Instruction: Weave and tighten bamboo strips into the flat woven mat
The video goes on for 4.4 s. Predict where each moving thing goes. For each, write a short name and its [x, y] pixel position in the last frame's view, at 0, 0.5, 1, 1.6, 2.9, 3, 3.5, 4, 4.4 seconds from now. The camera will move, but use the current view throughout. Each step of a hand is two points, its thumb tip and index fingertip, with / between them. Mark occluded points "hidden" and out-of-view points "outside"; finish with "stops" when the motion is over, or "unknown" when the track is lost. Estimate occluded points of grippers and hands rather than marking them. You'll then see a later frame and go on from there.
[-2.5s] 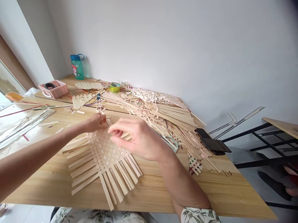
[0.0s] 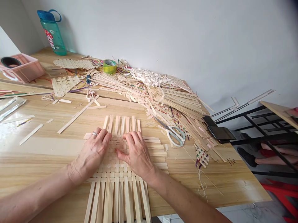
left hand: [103, 142]/[110, 143] [105, 141]/[110, 142] [105, 141]/[111, 141] [103, 142]/[110, 143] [104, 140]/[110, 140] [103, 140]/[109, 140] [104, 140]/[110, 141] [101, 139]/[109, 138] [109, 143]/[121, 140]
right hand: [116, 149]/[122, 141] [116, 148]/[121, 141] [116, 148]/[120, 140] [116, 149]/[120, 141] [118, 147]/[122, 139] [118, 148]/[122, 139] [118, 147]/[122, 140] [120, 145]/[123, 138] [123, 142]/[122, 133]

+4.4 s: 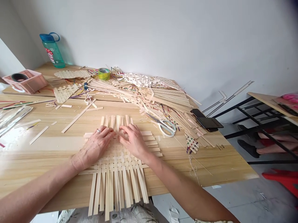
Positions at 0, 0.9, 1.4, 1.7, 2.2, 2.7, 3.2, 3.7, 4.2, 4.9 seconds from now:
left hand: [108, 138]/[118, 135] [107, 140]/[118, 135] [104, 142]/[117, 132] [105, 141]/[118, 132] [105, 141]/[118, 132] [105, 141]/[116, 136] [107, 140]/[119, 135] [105, 140]/[118, 133] [117, 119]/[118, 117] [120, 118]/[118, 118]
right hand: [120, 137]/[119, 130] [119, 129]/[122, 134] [118, 129]/[120, 133] [118, 129]/[118, 133] [119, 128]/[119, 133] [119, 130]/[118, 131] [127, 123]/[124, 122] [126, 128]/[122, 126] [122, 132]/[124, 130] [125, 129]/[122, 131]

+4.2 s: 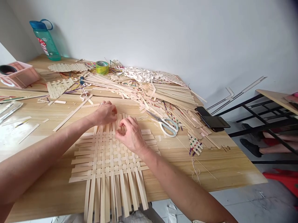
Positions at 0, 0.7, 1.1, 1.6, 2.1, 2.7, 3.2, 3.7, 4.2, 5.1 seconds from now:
large woven bamboo mat: [111, 154] [112, 154] [112, 154] [113, 152] [113, 153] [109, 161] [108, 161] [110, 154] stops
long bamboo strip: [73, 113] [73, 113] [73, 113] [73, 113] [73, 113] [73, 113] [73, 113] [73, 114] [75, 112] [91, 108]
left hand: [114, 117]/[116, 115] [117, 116]/[115, 116] [114, 117]/[112, 116] [116, 111]/[115, 110] [121, 116]/[120, 117] [110, 115]/[105, 118] [103, 109]/[103, 112] [79, 109]/[72, 111] [76, 111]/[75, 113] [91, 106]/[91, 106]
right hand: [119, 131]/[121, 129] [123, 128]/[120, 130] [122, 128]/[118, 130] [128, 123]/[124, 124] [132, 116]/[129, 117] [137, 113]/[135, 113] [129, 122]/[126, 123] [132, 123]/[129, 123] [127, 126]/[125, 126] [171, 94]/[172, 95]

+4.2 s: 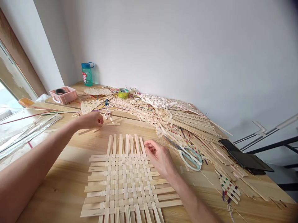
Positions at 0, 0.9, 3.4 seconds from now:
long bamboo strip: [100, 126] [112, 125] [110, 125]
left hand: [102, 126]/[100, 128] [114, 123]/[113, 124] [112, 121]/[112, 124]
right hand: [146, 148]/[144, 148] [191, 122]/[192, 123] [187, 115]/[189, 115]

